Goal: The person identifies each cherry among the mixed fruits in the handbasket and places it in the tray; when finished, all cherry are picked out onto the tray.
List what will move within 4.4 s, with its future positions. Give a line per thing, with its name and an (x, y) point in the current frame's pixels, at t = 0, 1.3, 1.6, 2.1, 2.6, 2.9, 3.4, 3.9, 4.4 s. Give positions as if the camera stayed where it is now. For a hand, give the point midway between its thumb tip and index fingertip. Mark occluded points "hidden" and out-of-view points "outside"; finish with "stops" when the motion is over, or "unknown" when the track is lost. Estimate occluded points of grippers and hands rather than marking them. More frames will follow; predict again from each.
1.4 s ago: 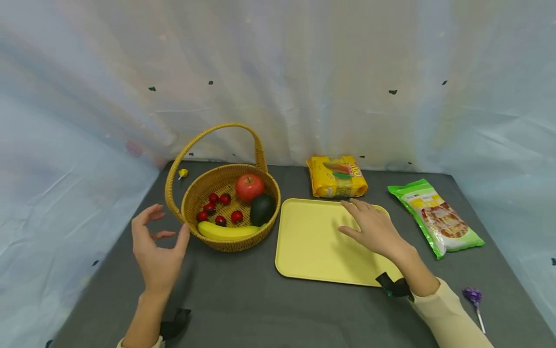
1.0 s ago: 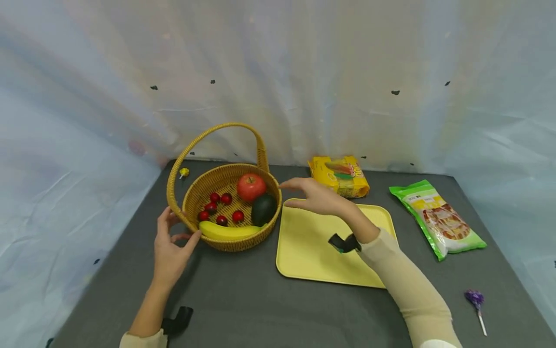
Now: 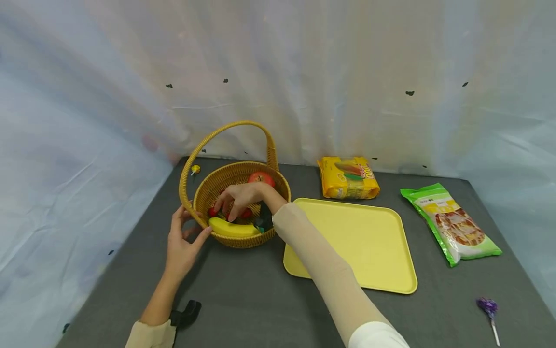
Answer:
red cherry: hidden (271, 177) (303, 191) (306, 201) (305, 205) (302, 205) (297, 207) (297, 208) hidden
right hand: (216, 216) (262, 182) (294, 192) (299, 203) (297, 209) (296, 208) (295, 208) (289, 189) (219, 195)

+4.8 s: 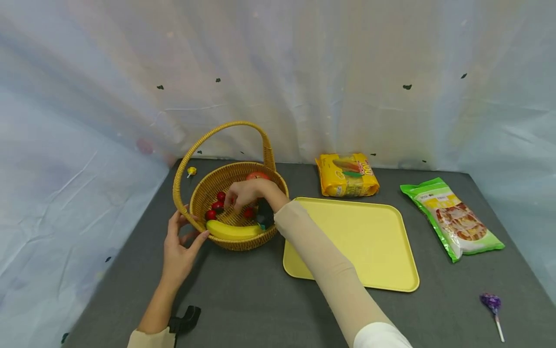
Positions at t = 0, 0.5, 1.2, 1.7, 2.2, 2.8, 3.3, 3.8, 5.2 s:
red cherry: (248, 213) hidden hidden (313, 185) (315, 200) (314, 204) (308, 207) stops
right hand: (225, 210) (233, 224) (240, 197) (301, 187) (306, 200) (305, 208) (303, 210) (305, 209) (211, 202)

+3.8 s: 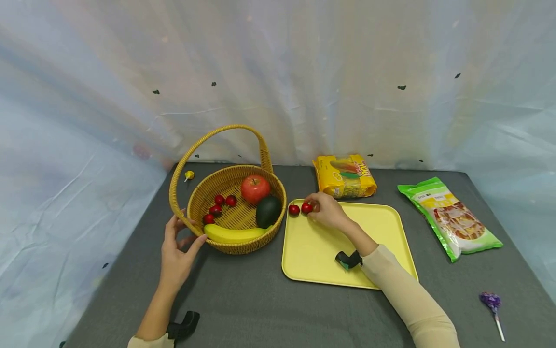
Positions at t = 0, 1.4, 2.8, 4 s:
red cherry: (208, 219) (208, 219) (212, 218) (246, 187)
right hand: (303, 210) (209, 205) (205, 221) (237, 203)

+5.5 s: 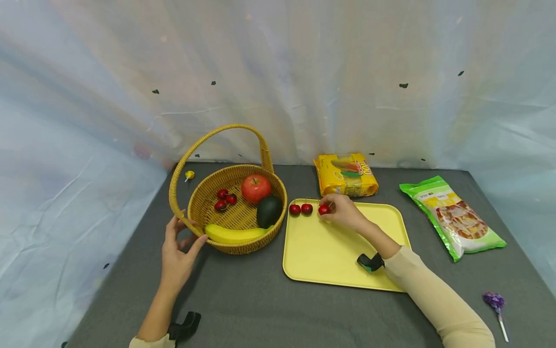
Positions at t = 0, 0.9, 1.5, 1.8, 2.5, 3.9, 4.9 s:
red cherry: (220, 206) (220, 206) (220, 206) (220, 206) (217, 207) (248, 187) (334, 206)
right hand: (316, 213) (316, 212) (301, 194) (258, 186) (203, 210) (239, 189) (330, 209)

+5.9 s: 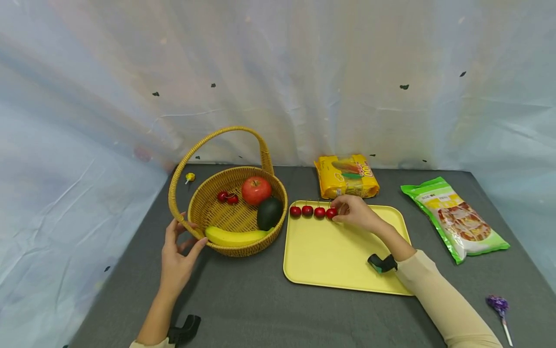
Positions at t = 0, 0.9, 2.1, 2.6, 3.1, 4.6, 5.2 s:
red cherry: (232, 199) (232, 199) hidden hidden (242, 197) (345, 211) (345, 214)
right hand: (330, 214) (238, 193) (215, 222) (219, 226) (235, 199) (341, 212) (341, 214)

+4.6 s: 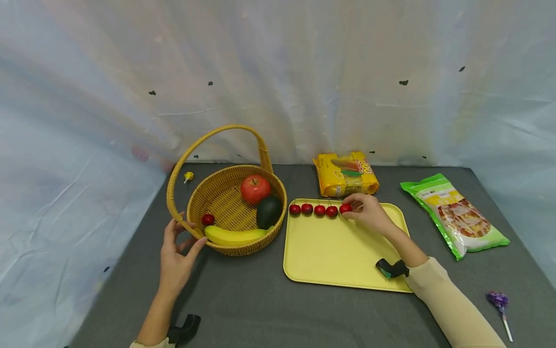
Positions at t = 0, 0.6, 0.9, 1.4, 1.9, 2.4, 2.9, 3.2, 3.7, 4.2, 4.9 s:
red cherry: (208, 219) (208, 219) (208, 219) (208, 219) (208, 219) (207, 220) (206, 220) (212, 219) (219, 205) (272, 184) (360, 198)
right hand: (340, 210) (340, 212) (338, 200) (255, 188) (199, 211) (198, 221) (198, 223) (205, 221) (213, 209) (263, 188) (353, 198)

